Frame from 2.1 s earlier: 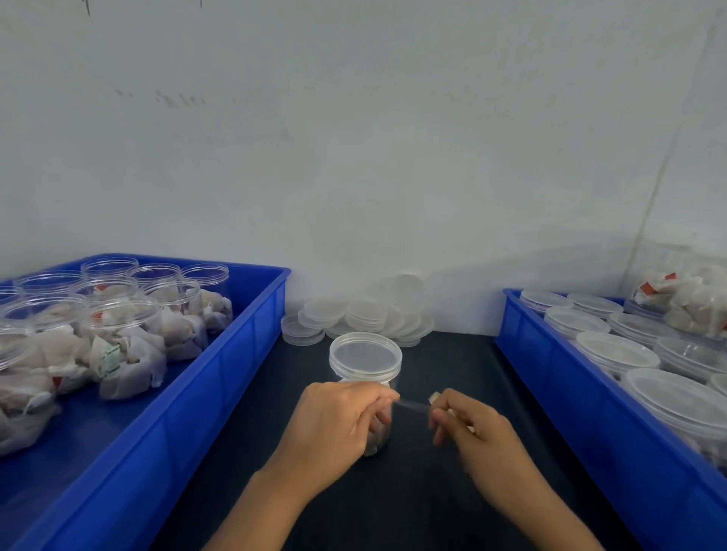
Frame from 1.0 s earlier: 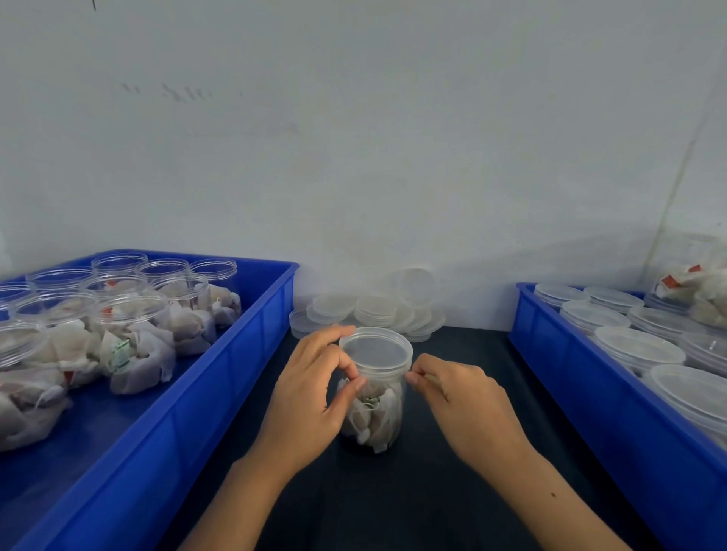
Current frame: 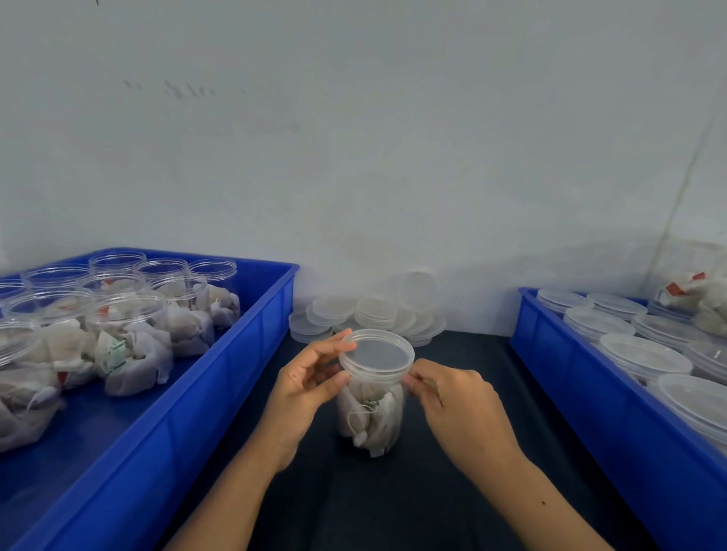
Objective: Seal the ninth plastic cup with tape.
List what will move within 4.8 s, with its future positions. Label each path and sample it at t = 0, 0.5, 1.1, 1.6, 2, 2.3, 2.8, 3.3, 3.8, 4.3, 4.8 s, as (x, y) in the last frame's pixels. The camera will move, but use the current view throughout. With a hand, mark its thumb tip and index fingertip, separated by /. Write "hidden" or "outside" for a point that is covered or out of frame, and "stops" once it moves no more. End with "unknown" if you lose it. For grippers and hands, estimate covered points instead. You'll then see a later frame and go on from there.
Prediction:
clear lidded plastic cup of tea bags: (374, 394) (373, 390) (365, 426) (374, 430) (382, 423) (381, 419) (358, 420) (357, 422) (363, 417) (356, 418) (347, 418)
roll of clear tape: hidden hidden (422, 380) (424, 389) (425, 395) (420, 391) (411, 383) (411, 386) (412, 389) (412, 391) (420, 382)
left hand: (350, 380)/(356, 348) (405, 394)/(355, 345) (386, 385)/(358, 363) (390, 395)/(366, 363) (370, 364)/(367, 362) (400, 370)/(339, 314) (387, 367)/(354, 356) (389, 375)/(366, 360) (373, 360)/(355, 353) (395, 379)/(342, 350) (375, 380)/(358, 362)
right hand: (406, 369)/(401, 378) (417, 380)/(407, 388) (418, 370)/(415, 333) (419, 369)/(417, 336) (422, 365)/(406, 347) (408, 370)/(398, 344) (407, 368)/(413, 352) (404, 368)/(392, 342) (406, 364)/(397, 342) (401, 373)/(415, 379) (406, 379)/(433, 408)

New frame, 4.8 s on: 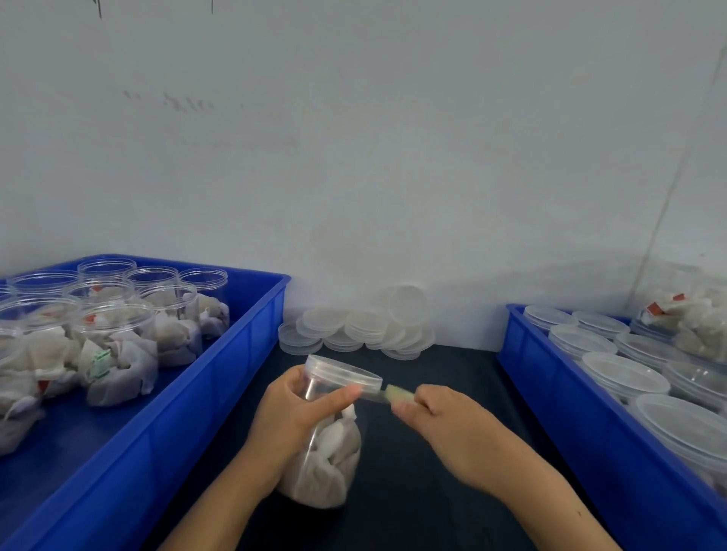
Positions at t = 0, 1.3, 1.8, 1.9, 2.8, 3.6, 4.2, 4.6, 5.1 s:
left hand: (360, 395)/(345, 376) (353, 401)/(345, 370) (379, 405)/(341, 359) (367, 398)/(339, 363) (354, 400)/(351, 375) (347, 376)/(328, 343) (358, 395)/(336, 365) (354, 404)/(351, 374) (351, 400)/(329, 369)
right hand: (391, 395)/(416, 425) (388, 393)/(411, 427) (373, 392)/(403, 434) (371, 393)/(391, 434) (384, 387)/(422, 424) (380, 384)/(413, 428) (376, 393)/(407, 422) (382, 389)/(413, 417) (379, 384)/(409, 424)

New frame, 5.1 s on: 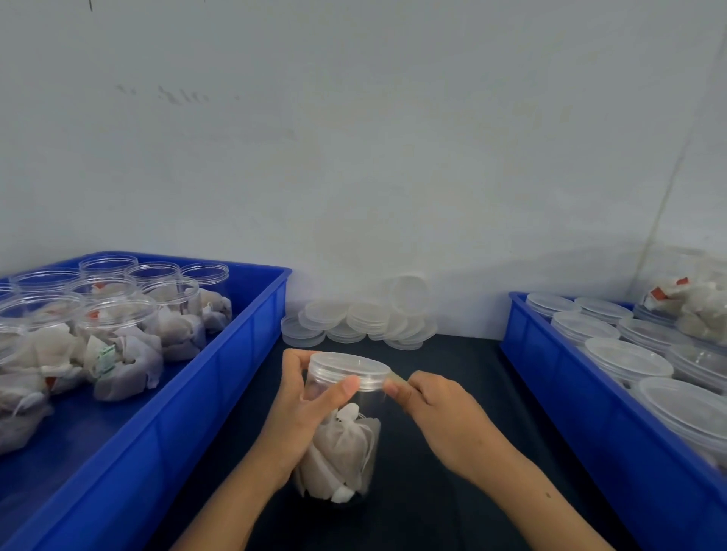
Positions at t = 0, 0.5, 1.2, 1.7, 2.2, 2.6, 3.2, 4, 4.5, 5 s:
clear lidded plastic cup of tea bags: (342, 428) (335, 420) (332, 425) (337, 425) (356, 420) (341, 422) (343, 429) (344, 424) stops
left hand: (355, 389)/(332, 360) (361, 381)/(340, 353) (352, 398)/(349, 361) (355, 395)/(345, 361) (372, 381)/(354, 347) (358, 386)/(344, 357) (361, 411)/(336, 351) (373, 398)/(346, 353) (361, 412)/(352, 359) (362, 404)/(346, 349)
right hand: (382, 373)/(412, 412) (371, 388)/(392, 415) (372, 375)/(417, 412) (373, 382)/(417, 412) (378, 370)/(416, 414) (362, 379)/(392, 416) (383, 390)/(417, 408) (369, 380)/(409, 411) (389, 381)/(414, 415) (387, 378)/(413, 411)

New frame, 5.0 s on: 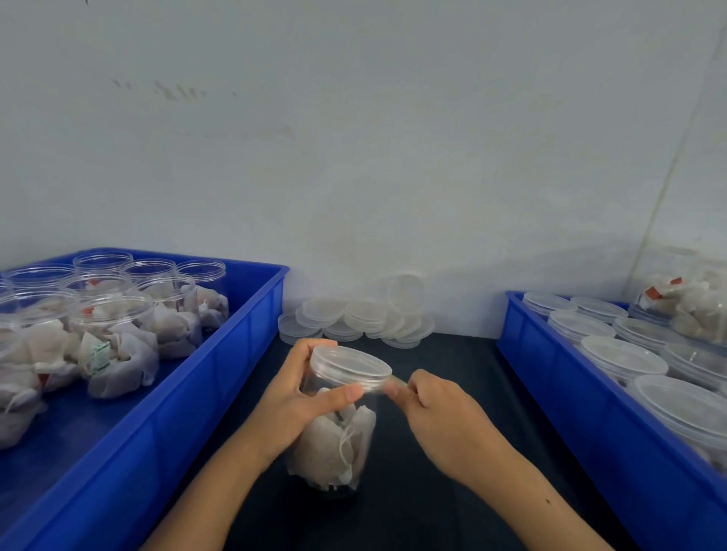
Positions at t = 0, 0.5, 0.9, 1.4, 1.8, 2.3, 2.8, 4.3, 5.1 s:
clear lidded plastic cup of tea bags: (340, 419) (345, 417) (341, 412) (337, 407) (338, 398) (379, 418) (355, 417) (387, 418) outside
roll of clear tape: (399, 387) (398, 382) (408, 415) (395, 407) (415, 396) (437, 386) (426, 405) hidden (407, 418)
left hand: (361, 401)/(344, 346) (391, 394)/(341, 343) (390, 397)/(338, 342) (390, 389)/(325, 338) (402, 405)/(340, 343) (438, 421)/(376, 347) (402, 404)/(344, 348) (437, 407)/(378, 339) outside
right hand: (386, 375)/(411, 409) (383, 372)/(399, 405) (388, 383)/(393, 414) (382, 377)/(401, 412) (400, 396)/(399, 413) (434, 387)/(435, 408) (390, 405)/(408, 431) (449, 352)/(403, 346) outside

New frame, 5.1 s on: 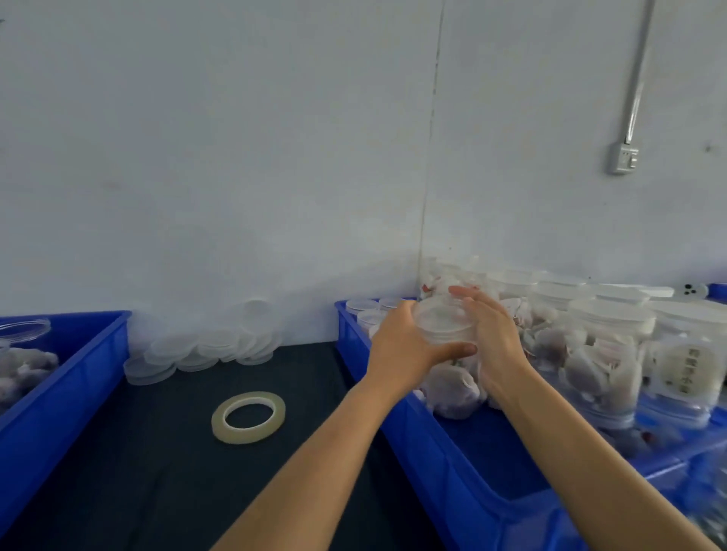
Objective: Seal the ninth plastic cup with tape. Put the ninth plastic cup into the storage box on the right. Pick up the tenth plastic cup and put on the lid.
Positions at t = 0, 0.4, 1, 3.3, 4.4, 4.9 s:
clear lidded plastic cup of tea bags: (450, 359) (452, 409) (448, 406) hidden hidden hidden
clear plastic cup of tea bags with green tag: hidden hidden hidden outside (160, 399) (148, 402)
left hand: (478, 345)/(433, 309) (478, 397)/(425, 369) (450, 403)/(416, 367) outside (200, 416)/(133, 376) (191, 421)/(139, 378)
right hand: (463, 306)/(448, 290) (456, 364)/(447, 363) (460, 378)/(458, 370) outside (183, 401)/(193, 378) (209, 366)/(199, 359)

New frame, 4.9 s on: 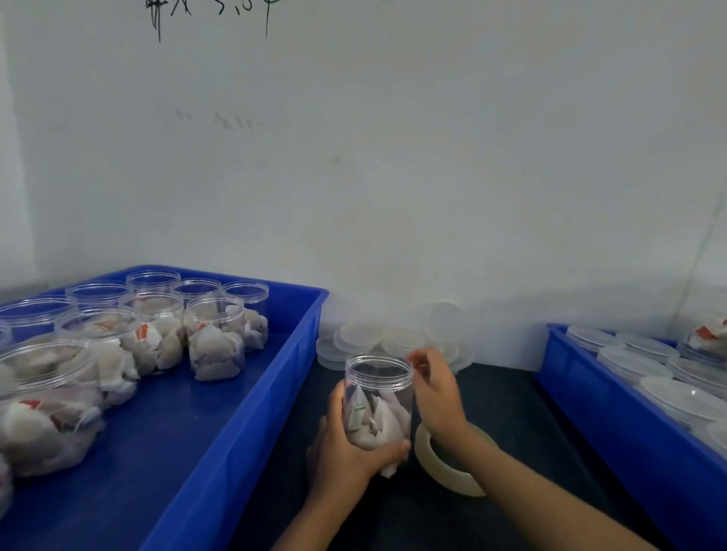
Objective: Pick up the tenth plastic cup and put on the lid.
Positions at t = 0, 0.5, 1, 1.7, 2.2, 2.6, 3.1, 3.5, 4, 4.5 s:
clear plastic cup of tea bags with green tag: (377, 412) (378, 410) (377, 409) (379, 411) (416, 429) (428, 441) (428, 451) (427, 452) (417, 454) (411, 451)
translucent round plastic lid: (441, 320) (441, 320) (441, 334) (424, 335) (473, 419) (482, 418) (478, 424) (489, 445) (474, 450) (466, 441)
left hand: (416, 450)/(353, 372) (414, 447)/(353, 368) (414, 450)/(352, 372) (412, 454)/(350, 367) (434, 494)/(386, 408) (444, 504)/(420, 400) (442, 504)/(424, 406) (430, 470)/(377, 402) (394, 413)/(404, 423) (386, 406)/(406, 423)
right hand: (413, 374)/(405, 364) (393, 341)/(418, 331) (382, 343)/(425, 328) (429, 317)/(414, 339) (496, 416)/(448, 416) (484, 429)/(470, 410) (480, 445)/(471, 412) (483, 436)/(478, 388) (466, 452)/(461, 386) (457, 454)/(449, 386)

